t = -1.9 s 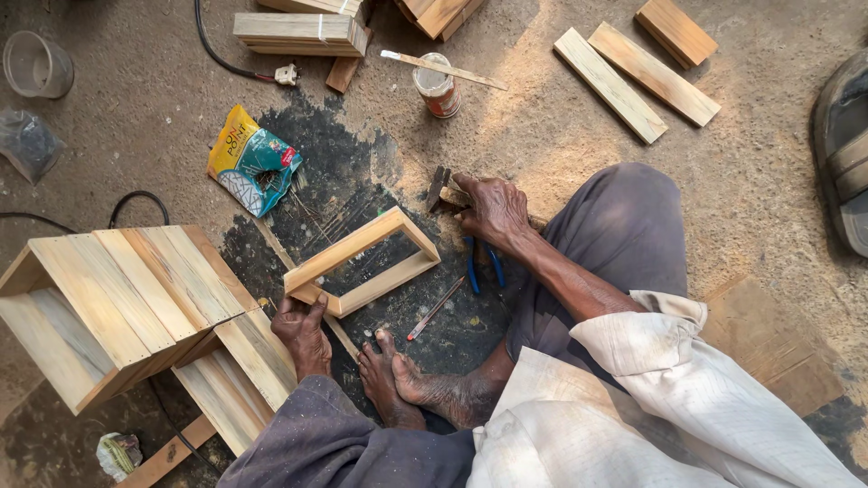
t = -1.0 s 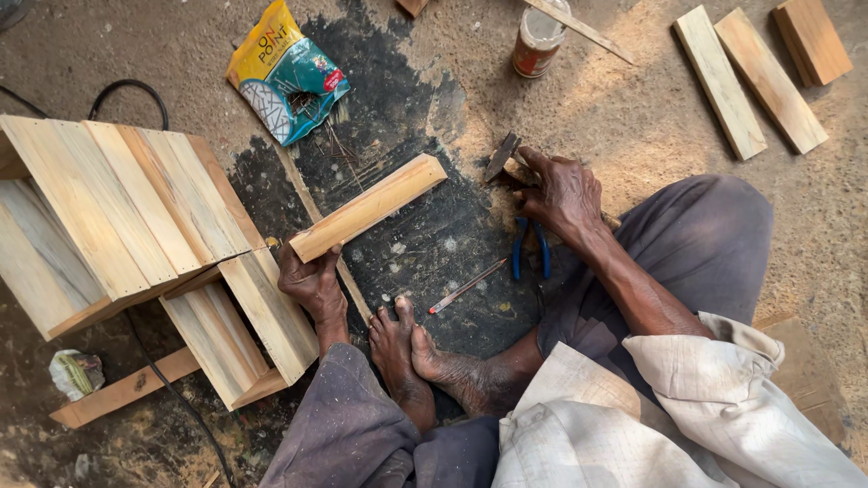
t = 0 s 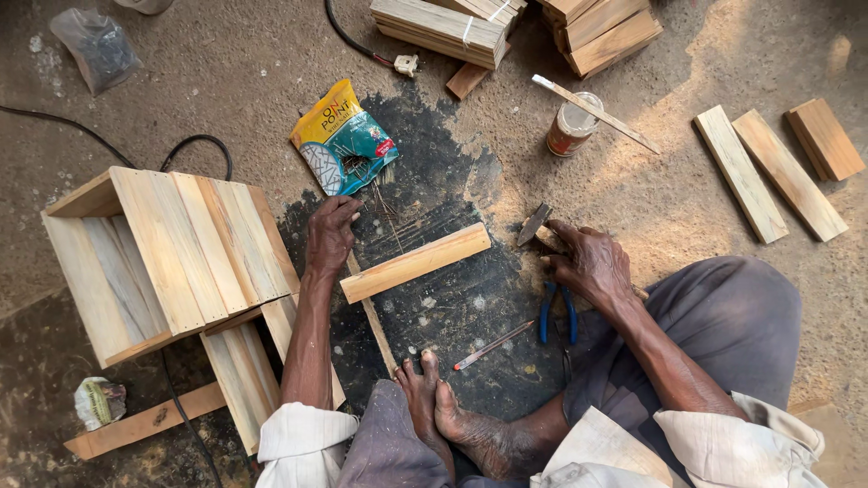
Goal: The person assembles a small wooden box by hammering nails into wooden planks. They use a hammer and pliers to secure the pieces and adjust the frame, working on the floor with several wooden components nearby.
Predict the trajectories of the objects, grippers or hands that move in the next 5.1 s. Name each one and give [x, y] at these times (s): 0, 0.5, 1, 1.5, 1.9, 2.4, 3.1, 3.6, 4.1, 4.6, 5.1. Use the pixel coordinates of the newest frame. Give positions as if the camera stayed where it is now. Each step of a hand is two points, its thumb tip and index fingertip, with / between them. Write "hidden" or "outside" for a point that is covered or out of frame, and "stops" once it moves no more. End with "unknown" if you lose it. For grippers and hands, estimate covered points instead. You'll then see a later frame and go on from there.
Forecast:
wooden-handled hammer: [548, 236] [553, 239] [555, 239] [552, 237] [546, 232] [547, 225] [572, 216] [527, 221] [511, 229] [528, 220] [516, 226]
left hand: [348, 216]/[363, 200] [359, 214]/[366, 204] [348, 213]/[362, 199] [350, 215]/[358, 202] [321, 216]/[330, 210] [406, 221]/[402, 218] [478, 216]/[476, 210] [478, 219]/[466, 203] [479, 221]/[468, 210] [489, 228]/[475, 210] [488, 238]/[469, 212]
right hand: [546, 263]/[548, 220] [547, 264]/[554, 224] [548, 264]/[556, 224] [545, 262]/[553, 223] [541, 256]/[548, 217] [553, 261]/[556, 213] [570, 273]/[585, 208] [549, 263]/[549, 225] [553, 266]/[532, 228] [565, 258]/[549, 225] [557, 259]/[534, 232]

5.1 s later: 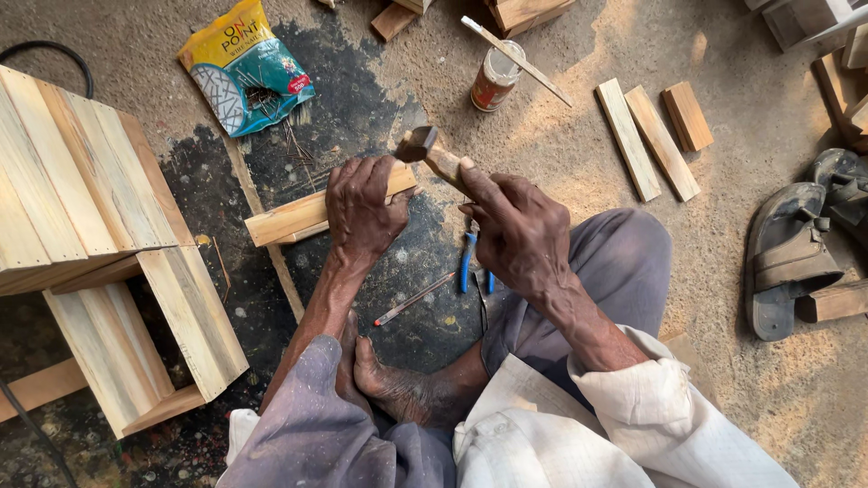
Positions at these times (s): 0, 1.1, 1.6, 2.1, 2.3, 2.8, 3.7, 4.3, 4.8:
small rectangular wooden frame: [323, 209] [320, 211] [320, 211] [320, 209] [321, 208] [319, 209] [304, 214] [308, 223] [320, 234]
wooden-handled hammer: [441, 160] [431, 169] [428, 168] [428, 171] [440, 167] [435, 168] [431, 184] [436, 181] [444, 185]
left hand: [408, 190]/[389, 160] [409, 189]/[391, 162] [409, 187]/[391, 163] [407, 188]/[387, 162] [405, 187]/[390, 159] [406, 187]/[387, 159] [260, 230]/[267, 218] [293, 195]/[300, 187] [236, 167]/[244, 157]
right hand: [478, 198]/[460, 163] [466, 208]/[449, 170] [460, 204]/[444, 170] [462, 204]/[447, 168] [460, 203]/[449, 170] [468, 205]/[457, 176] [425, 215]/[439, 177] [431, 212]/[445, 178] [441, 218]/[454, 184]

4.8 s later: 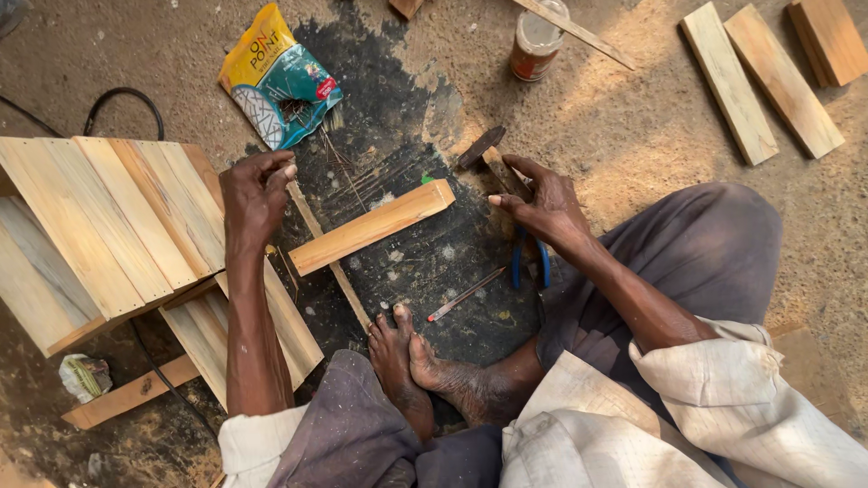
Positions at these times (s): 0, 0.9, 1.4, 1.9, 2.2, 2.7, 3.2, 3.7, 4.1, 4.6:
small rectangular wooden frame: [372, 226] [372, 226] [366, 221] [373, 214] [375, 215] stops
wooden-handled hammer: [495, 163] [498, 161] [513, 150] [500, 196] [481, 196] [476, 204] [495, 209] [487, 199] [474, 200] [488, 212]
small metal nail: hidden [275, 154] [437, 185] [444, 184] [440, 183] hidden hidden hidden hidden hidden
left hand: [289, 170]/[294, 159] [265, 164]/[278, 155] [436, 187]/[430, 175] [439, 183]/[424, 167] [441, 183]/[424, 165] [439, 185]/[422, 170] [463, 202]/[437, 167] [464, 183]/[437, 160] [443, 186]/[436, 164] [437, 190]/[434, 164]
right hand: [492, 202]/[507, 157] [496, 200]/[510, 157] [522, 200]/[545, 132] [533, 234]/[524, 197] [525, 232]/[502, 198] [523, 238]/[500, 207] [552, 243]/[523, 217] [519, 234]/[504, 209] [530, 232]/[500, 199] [525, 234]/[508, 211]

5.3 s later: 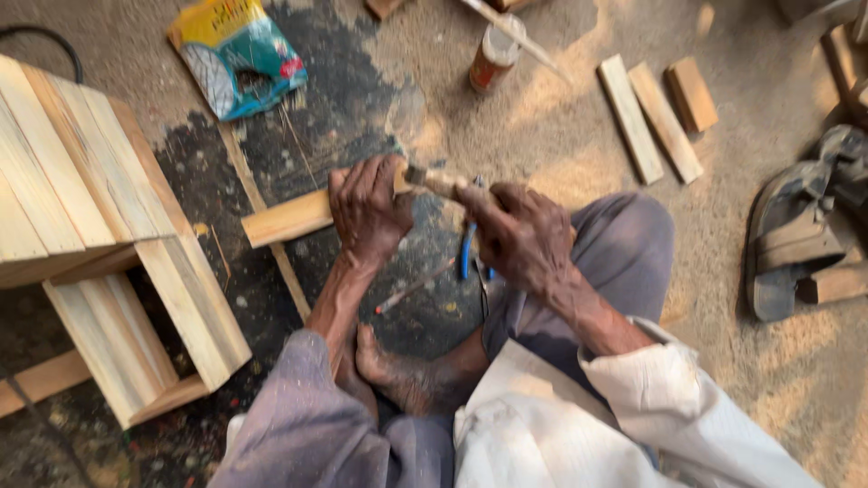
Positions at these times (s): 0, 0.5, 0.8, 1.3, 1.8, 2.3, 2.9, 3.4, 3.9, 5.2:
small rectangular wooden frame: [325, 209] [325, 208] [323, 210] [324, 209] [325, 210] [325, 209] [323, 209] [322, 220] [343, 221] [346, 215]
wooden-handled hammer: [439, 183] [435, 185] [436, 182] [435, 184] [445, 186] [432, 182] [449, 177] [449, 178] [450, 166] [451, 153]
left hand: [402, 178]/[397, 161] [402, 181]/[394, 162] [400, 179]/[397, 165] [406, 177]/[396, 162] [399, 183]/[391, 151] [412, 186]/[383, 145] [312, 218]/[321, 177] [304, 200]/[310, 171] [370, 204]/[328, 169] [382, 197]/[346, 158]
right hand: [477, 220]/[462, 186] [473, 220]/[465, 188] [469, 222]/[459, 189] [470, 216]/[458, 185] [470, 211]/[461, 182] [462, 211]/[443, 184] [448, 215]/[461, 176] [442, 215]/[458, 174] [467, 203]/[473, 150] [476, 187]/[466, 151]

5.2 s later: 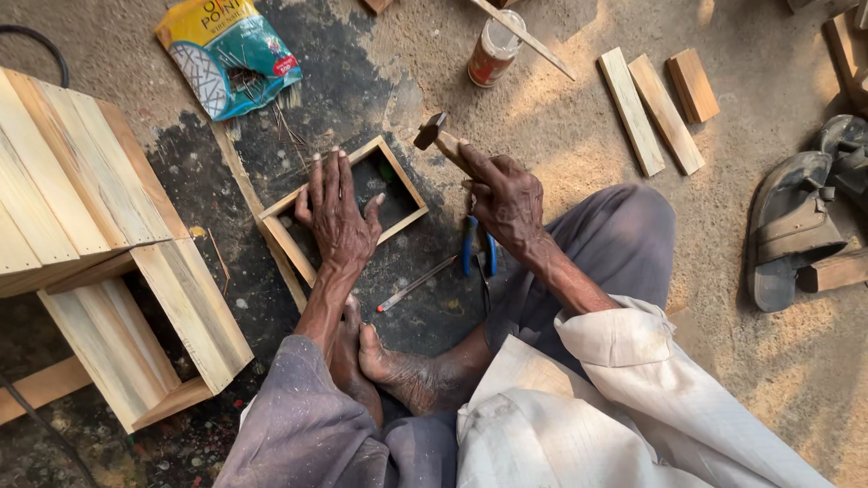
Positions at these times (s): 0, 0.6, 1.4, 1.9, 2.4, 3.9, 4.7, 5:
small rectangular wooden frame: [343, 211] [358, 207] [370, 208] [368, 209] [361, 209] [358, 213] [356, 224] [356, 224]
wooden-handled hammer: [449, 146] [419, 170] [316, 191] [483, 136] [461, 145] [445, 180] [459, 160] [457, 158]
left hand: [379, 192]/[341, 153] [417, 218]/[375, 173] [425, 213]/[380, 170] [397, 241]/[375, 207] [364, 252]/[364, 238] [363, 224]/[344, 211] [293, 156]/[287, 143] [283, 158]/[287, 146]
right hand: [475, 180]/[465, 144] [449, 197]/[436, 164] [354, 212]/[306, 186] [487, 181]/[497, 135] [455, 176]/[467, 142] [472, 220]/[460, 189] [460, 196]/[474, 155] [459, 196]/[470, 153]

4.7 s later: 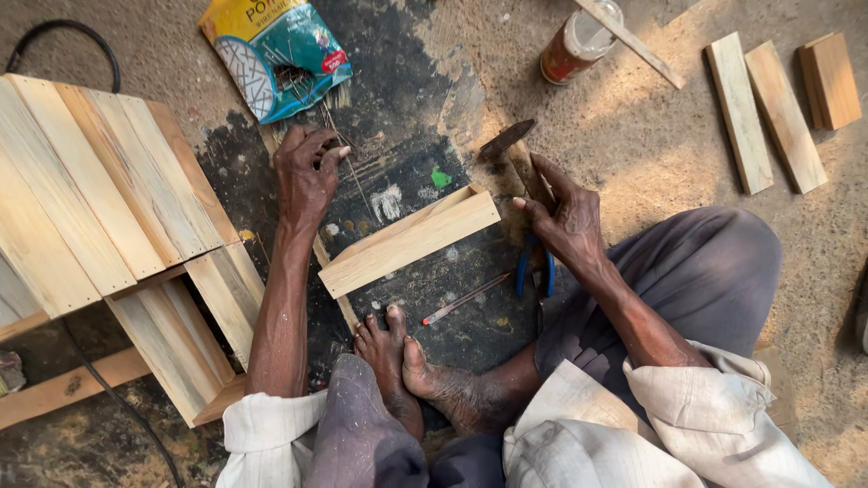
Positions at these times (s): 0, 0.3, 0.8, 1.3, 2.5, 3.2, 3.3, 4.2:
left hand: [341, 150]/[336, 136] [331, 151]/[335, 139] [318, 134]/[316, 129] [307, 133]/[310, 126] [311, 134]/[310, 111] [310, 131]/[308, 121] [308, 132]/[308, 123] [278, 140]/[274, 126]

